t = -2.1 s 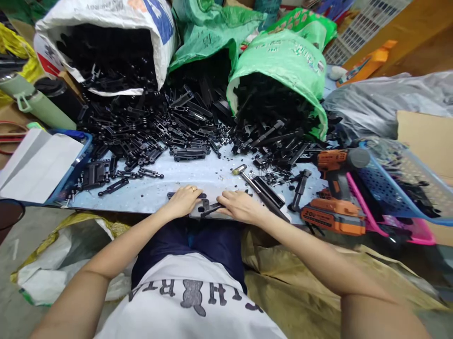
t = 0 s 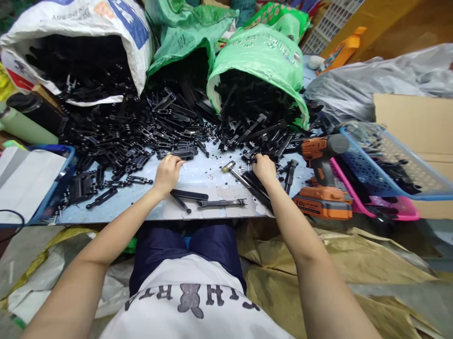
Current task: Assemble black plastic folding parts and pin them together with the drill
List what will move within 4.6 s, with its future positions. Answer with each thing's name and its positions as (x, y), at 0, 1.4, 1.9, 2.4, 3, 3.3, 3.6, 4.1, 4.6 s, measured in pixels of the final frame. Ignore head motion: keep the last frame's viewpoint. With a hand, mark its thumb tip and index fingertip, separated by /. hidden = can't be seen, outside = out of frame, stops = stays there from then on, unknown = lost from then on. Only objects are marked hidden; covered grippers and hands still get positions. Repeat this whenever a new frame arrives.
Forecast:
black plastic channel housing: (190, 195) (190, 197) (203, 253) (172, 164) (172, 169) stops
black plastic channel housing: hidden hidden hidden hidden (214, 125) (215, 158) (212, 180) (217, 195) (206, 186)
flat black plastic arm: (222, 202) (214, 201) (224, 263) hidden hidden hidden hidden hidden hidden
thin black plastic link: (181, 203) hidden (189, 256) hidden hidden hidden hidden hidden hidden
thin black plastic link: hidden hidden hidden hidden hidden (178, 183) (174, 195) (179, 193) (184, 191)
left hand: (183, 162)/(183, 164) (199, 204)/(197, 190) (198, 222)/(200, 211) (185, 167)/(181, 155) (147, 136)/(150, 135) (173, 185)/(174, 180) (169, 203)/(168, 199) (161, 197)/(167, 200) (184, 196)/(188, 186)
right hand: (257, 162)/(256, 158) (208, 210)/(207, 193) (207, 237)/(185, 225) (199, 120)/(204, 119) (218, 134)/(218, 128) (223, 162)/(219, 161) (211, 186)/(214, 177) (221, 203)/(219, 191) (202, 192)/(200, 180)

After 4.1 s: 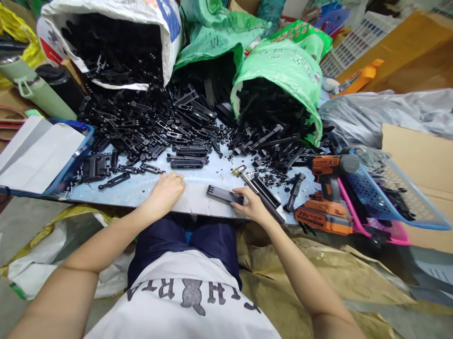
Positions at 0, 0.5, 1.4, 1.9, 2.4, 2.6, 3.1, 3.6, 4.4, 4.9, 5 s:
black plastic channel housing: (225, 196) (216, 186) (213, 189) (199, 190) (195, 194) (189, 192) (189, 194) (185, 195) (201, 196) stops
flat black plastic arm: hidden hidden hidden hidden hidden (249, 138) (220, 206) (219, 200) (229, 206) stops
thin black plastic link: (189, 188) (195, 187) (208, 189) hidden hidden hidden hidden hidden (189, 205) stops
left hand: (177, 188)/(182, 192) (197, 192)/(202, 182) (206, 185)/(210, 172) (200, 197)/(212, 190) (198, 195)/(204, 189) (198, 195)/(202, 188) (210, 203)/(209, 192) (209, 206)/(207, 194) (230, 161)/(231, 162) (183, 185)/(184, 184) (184, 187)/(184, 187)
right hand: (231, 203)/(230, 191) (216, 190)/(214, 178) (215, 195)/(217, 176) (233, 143)/(235, 141) (239, 147)/(244, 138) (257, 149)/(256, 145) (218, 211)/(222, 207) (223, 204)/(221, 197) (254, 185)/(252, 182) (254, 168)/(250, 163) (249, 169)/(245, 165)

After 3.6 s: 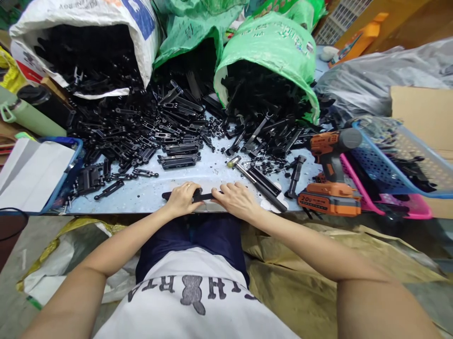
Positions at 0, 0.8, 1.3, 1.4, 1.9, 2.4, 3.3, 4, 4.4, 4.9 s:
black plastic channel housing: (181, 195) (198, 194) (195, 193) (195, 193) (196, 193) (198, 194) (185, 174) (178, 173) stops
black plastic channel housing: hidden hidden hidden hidden hidden hidden hidden (207, 184) (209, 190) (200, 191)
flat black plastic arm: (214, 196) (227, 200) (227, 200) (227, 200) (227, 200) (221, 200) hidden hidden hidden hidden
left hand: (204, 203)/(201, 191) (222, 154)/(224, 155) (174, 185)/(175, 185) (176, 188)/(176, 187) (183, 195)/(183, 185) (205, 205)/(203, 188) (186, 180)/(188, 171) (164, 140)/(162, 136) (178, 193)/(184, 191) (188, 191)/(190, 178)
right hand: (216, 199)/(215, 193) (249, 176)/(248, 173) (247, 157)/(244, 153) (241, 160)/(237, 156) (217, 193)/(214, 197) (215, 204)/(217, 190) (196, 115)/(197, 116) (224, 187)/(225, 181) (208, 194)/(205, 183) (197, 188)/(191, 176)

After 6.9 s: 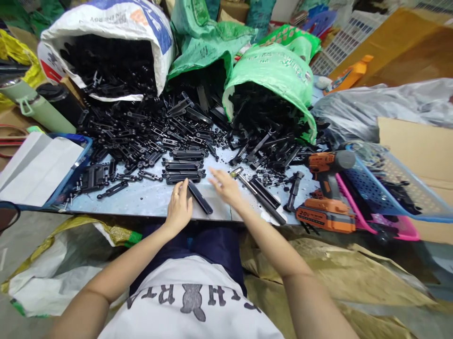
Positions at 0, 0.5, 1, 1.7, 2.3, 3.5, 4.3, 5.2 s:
black plastic channel housing: (199, 197) (190, 194) (190, 196) (187, 198) (201, 195) (198, 196) (197, 196) (184, 201)
left hand: (190, 194)/(192, 177) (192, 197)/(197, 190) (202, 201)/(203, 194) (209, 216)/(206, 196) (223, 179)/(225, 167) (182, 192)/(185, 186) (180, 193)/(186, 187) (186, 206)/(180, 210)
right hand: (212, 177)/(209, 166) (260, 150)/(254, 147) (257, 154)/(253, 153) (216, 212)/(220, 207) (220, 207)/(225, 202) (229, 183)/(229, 181) (216, 205)/(211, 197) (184, 197)/(177, 190)

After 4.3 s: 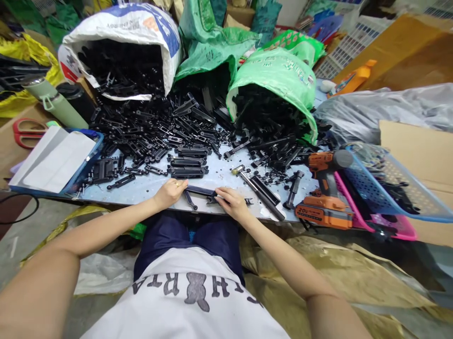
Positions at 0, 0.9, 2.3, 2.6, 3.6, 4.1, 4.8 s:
black plastic channel housing: (200, 191) (188, 196) (199, 199) (211, 255) (186, 186) (186, 186) (184, 172)
black plastic channel housing: hidden hidden hidden hidden (203, 113) (222, 144) (221, 173)
flat black plastic arm: (230, 201) (230, 201) (230, 200) (228, 260) hidden hidden hidden
thin black plastic link: (190, 200) hidden hidden (199, 254) hidden hidden hidden
left hand: (184, 187)/(190, 182) (190, 200)/(184, 204) (202, 188)/(193, 192) (198, 231)/(200, 236) (166, 151)/(170, 145) (174, 139)/(175, 137) (188, 186)/(190, 184)
right hand: (218, 199)/(214, 192) (189, 190)/(182, 184) (208, 209)/(211, 193) (236, 248)/(224, 241) (206, 121)/(210, 117) (223, 152)/(227, 141) (191, 145)/(190, 143)

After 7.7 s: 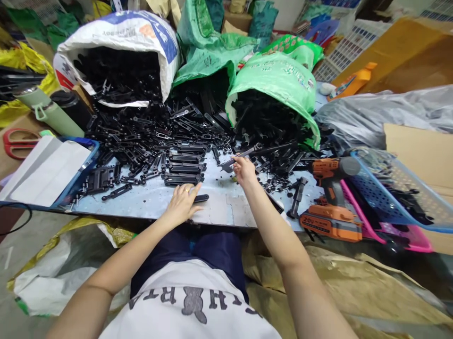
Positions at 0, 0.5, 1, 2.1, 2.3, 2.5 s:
black plastic channel housing: (194, 200) (189, 201) (186, 201) (187, 203) (202, 205) (202, 205)
flat black plastic arm: (234, 161) (222, 226) (219, 214) (216, 209) (226, 213) (229, 215)
left hand: (203, 205)/(202, 185) (207, 202)/(210, 191) (200, 204)/(203, 197) (212, 217)/(207, 202) (230, 165)/(230, 164) (227, 153)/(229, 155)
right hand: (231, 159)/(232, 158) (220, 223)/(218, 223) (221, 218)/(226, 214) (216, 213)/(219, 209) (223, 218)/(224, 213) (232, 209)/(230, 206)

